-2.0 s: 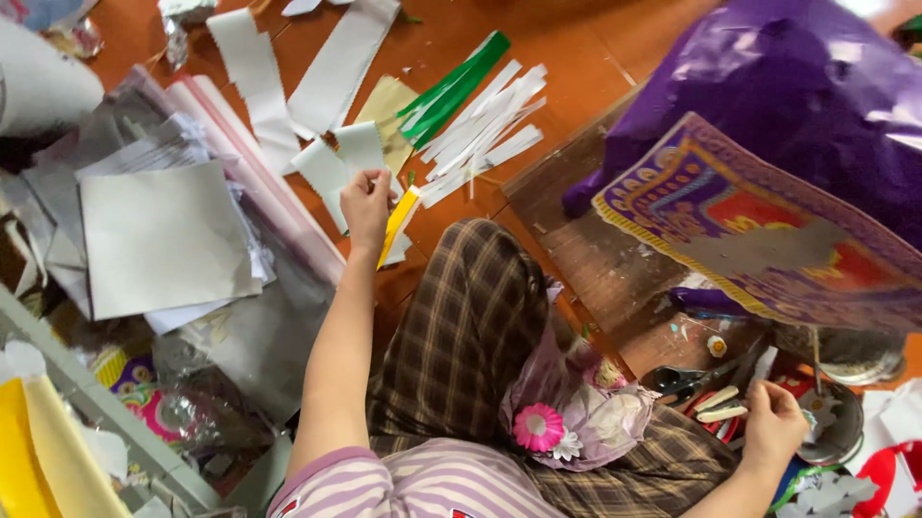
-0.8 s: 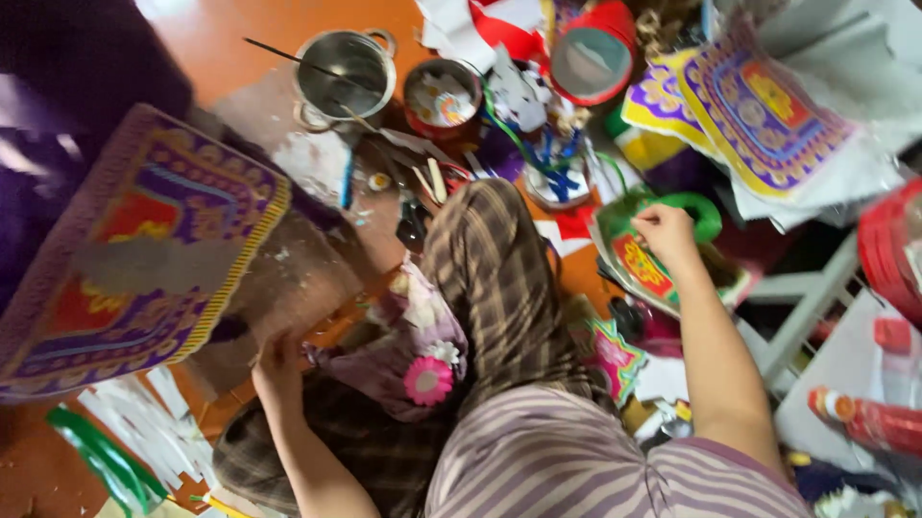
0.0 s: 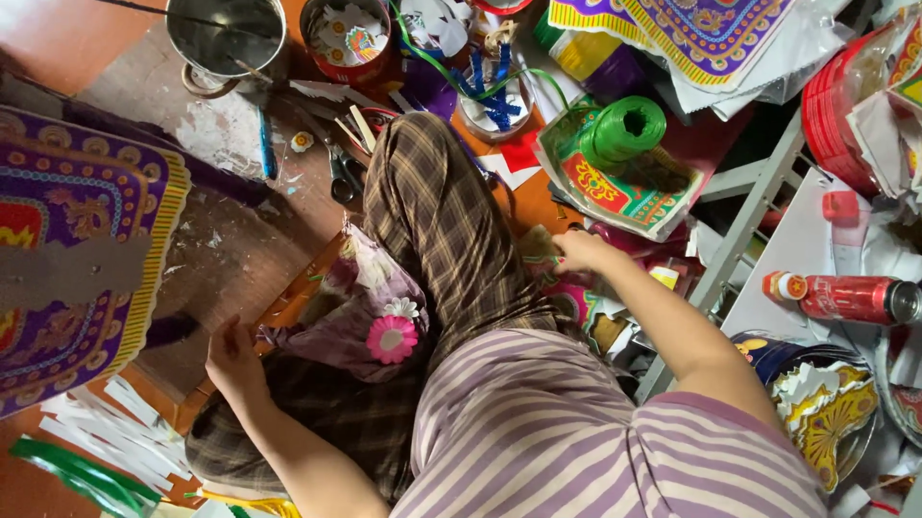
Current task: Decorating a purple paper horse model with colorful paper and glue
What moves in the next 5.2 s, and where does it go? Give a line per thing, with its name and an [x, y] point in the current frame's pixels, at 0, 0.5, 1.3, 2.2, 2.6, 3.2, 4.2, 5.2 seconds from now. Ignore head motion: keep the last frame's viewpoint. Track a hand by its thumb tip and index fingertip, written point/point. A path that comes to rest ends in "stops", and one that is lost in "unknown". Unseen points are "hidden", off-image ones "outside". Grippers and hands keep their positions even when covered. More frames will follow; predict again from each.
pink patterned paper cutout with white back: [550, 270] [552, 257] [612, 186] [272, 267] [262, 276] [259, 274] [253, 275] [261, 266]
thin wooden glue spreader stick: [274, 83] [274, 83] [274, 83] [264, 75] [272, 52] [295, 85] [319, 87] [306, 210]
left hand: [241, 328]/[238, 319] [261, 308]/[252, 296] [311, 295]/[310, 280] [283, 296]/[283, 291] [270, 300]/[264, 291] [271, 301]/[253, 295] [268, 301]/[235, 292] [278, 285]/[255, 279]
right hand: [554, 270]/[557, 254] [564, 255]/[557, 242] [630, 129]/[642, 121] [283, 109]/[271, 93] [290, 61]/[291, 55] [331, 86]/[327, 94] [324, 72]/[315, 65] [352, 194]/[347, 204]

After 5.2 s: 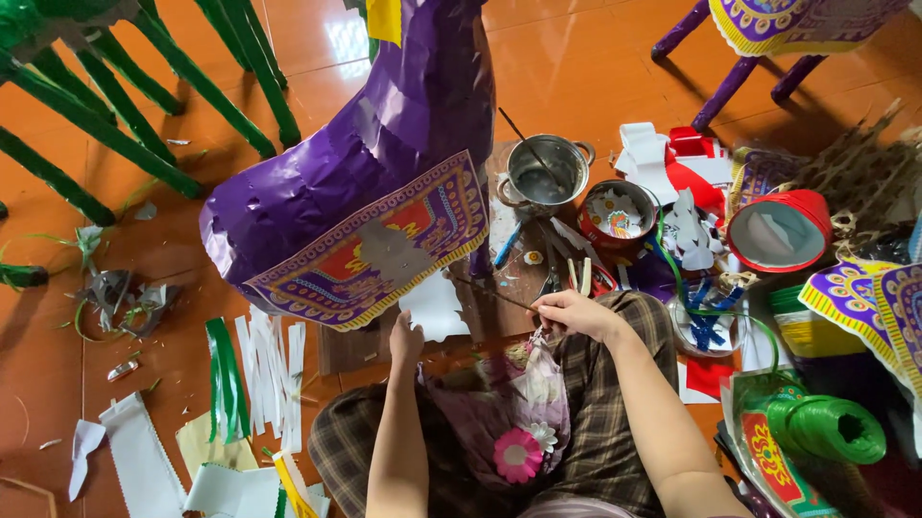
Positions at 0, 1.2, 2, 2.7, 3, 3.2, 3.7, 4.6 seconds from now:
thin wooden glue spreader stick: [497, 295] [432, 295] [460, 279] [484, 309] [469, 317] [533, 288] [541, 201] [521, 300]
left hand: [421, 325]/[409, 309] [440, 345]/[414, 312] [417, 336]/[415, 312] [419, 336]/[420, 312] [421, 334]/[422, 311] [424, 338]/[417, 313] [428, 339]/[410, 311] [413, 327]/[413, 313]
right hand: [540, 309]/[530, 312] [460, 312]/[452, 305] [461, 294]/[457, 287] [521, 293]/[509, 298] [512, 299]/[500, 301] [583, 275]/[569, 278] [559, 200]/[561, 204] [544, 304]/[538, 300]

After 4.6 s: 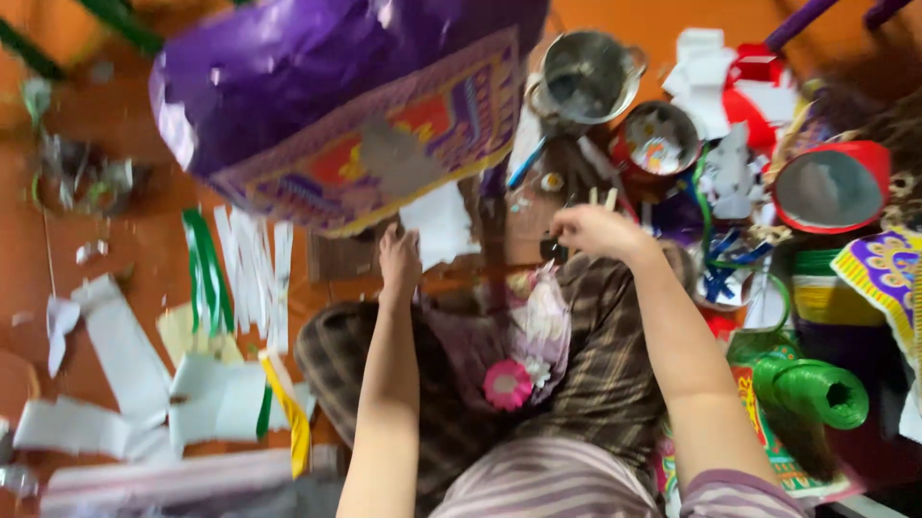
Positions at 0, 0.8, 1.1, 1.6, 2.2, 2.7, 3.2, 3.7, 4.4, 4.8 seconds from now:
pink patterned paper cutout with white back: [439, 224] [438, 226] [439, 226] [441, 227] [441, 222] [447, 224] [447, 218] [455, 215] [456, 214] [443, 213]
thin wooden glue spreader stick: [542, 236] [454, 229] [454, 227] [507, 215] [471, 201] [506, 216] [488, 194] [620, 151] [598, 126] [626, 138]
left hand: [417, 248]/[418, 233] [447, 274]/[443, 253] [468, 283]/[448, 255] [471, 282]/[450, 257] [476, 277]/[451, 256] [477, 276]/[456, 255] [472, 277]/[457, 254] [446, 253]/[453, 239] [457, 246]/[457, 246] [435, 243]/[436, 239]
right hand: [566, 242]/[560, 238] [498, 236]/[491, 232] [496, 231]/[491, 232] [534, 226]/[524, 222] [476, 206]/[479, 212] [522, 229]/[519, 225] [519, 211]/[514, 210] [629, 164]/[624, 153] [609, 143]/[611, 125] [632, 162]/[660, 132]

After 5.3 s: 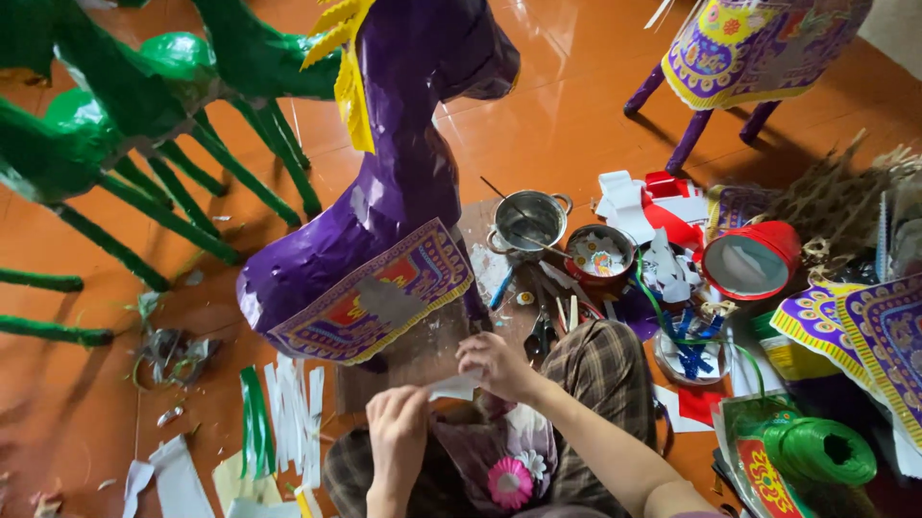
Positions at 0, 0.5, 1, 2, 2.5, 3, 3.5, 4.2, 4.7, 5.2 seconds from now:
pink patterned paper cutout with white back: [451, 387] [399, 398] [378, 406] [328, 242] [319, 237] [331, 255] [327, 245] [323, 249] [325, 245] [340, 260]
left hand: [425, 404]/[426, 387] [380, 413]/[370, 395] [350, 422]/[342, 413] [307, 261]/[311, 249] [341, 272]/[291, 245] [350, 290]/[291, 253] [356, 292]/[290, 245] [351, 295]/[287, 248] [341, 306]/[284, 241] [349, 206]/[344, 192]
right hand: [464, 379]/[462, 371] [443, 369]/[432, 358] [433, 360]/[430, 355] [364, 229]/[364, 228] [350, 225]/[350, 228] [277, 242]/[279, 229] [273, 219]/[310, 227] [352, 280]/[337, 227] [380, 261]/[358, 228] [361, 331]/[333, 305]

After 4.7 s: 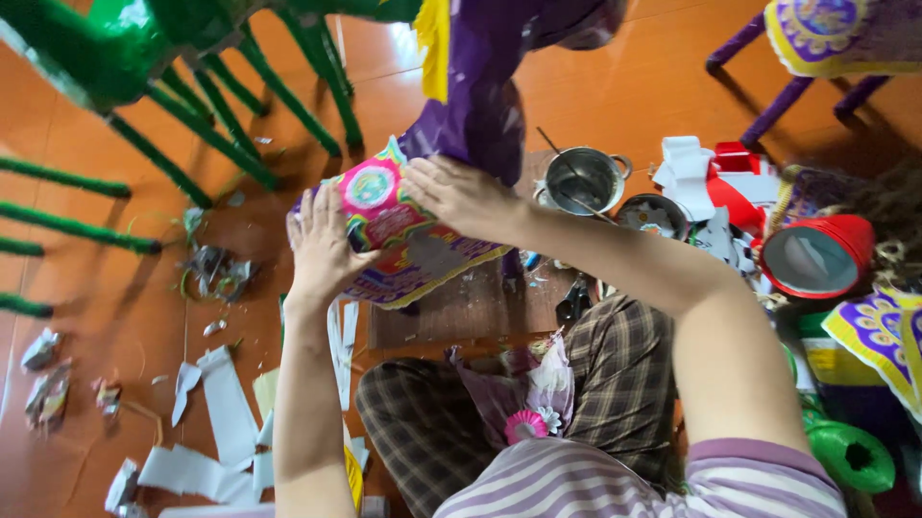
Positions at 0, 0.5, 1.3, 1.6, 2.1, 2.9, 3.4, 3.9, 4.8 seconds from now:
pink patterned paper cutout with white back: [373, 194] [387, 211] [378, 210] stops
white paper strip: hidden hidden hidden hidden hidden hidden hidden [219, 373] [568, 226]
left hand: [383, 257]/[332, 184] [399, 154]/[395, 137] [339, 183]/[345, 159] [273, 352]/[271, 353] [269, 430]/[261, 427] [346, 310]/[345, 304] [293, 340]/[282, 335] [216, 376]/[211, 364] [575, 210]/[572, 196]
right hand: [425, 216]/[407, 179] [400, 286]/[375, 257] [526, 287]/[526, 280] [582, 285]/[590, 292] [598, 298]/[596, 290] [616, 305]/[612, 301] [602, 305]/[600, 302] [600, 302]/[598, 299] [575, 198]/[576, 191]

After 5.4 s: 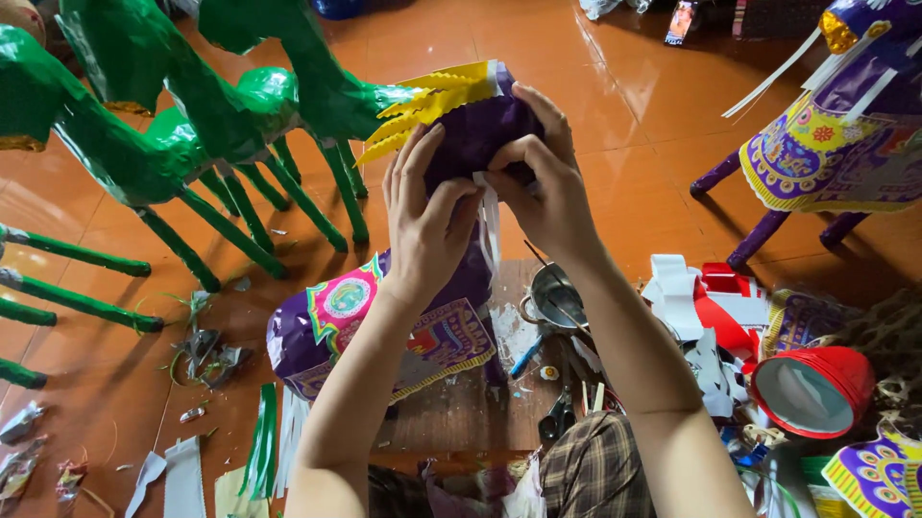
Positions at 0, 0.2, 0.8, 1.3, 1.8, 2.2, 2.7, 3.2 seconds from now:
white paper strip: [488, 223] [489, 227] [493, 215] [499, 211] [495, 205] [490, 212] [485, 195] [485, 195]
left hand: [483, 192]/[471, 188] [480, 188]/[475, 176] [474, 181]/[473, 167] [478, 170]/[479, 160] [478, 164]/[477, 152] [468, 170]/[472, 154] [451, 167]/[456, 151] [428, 180]/[430, 177]
right hand: [481, 177]/[498, 174] [480, 170]/[496, 168] [482, 161]/[513, 134] [495, 156]/[520, 126] [490, 160]/[514, 134] [484, 168]/[504, 148] [579, 317]/[579, 308] [715, 431]/[717, 424]

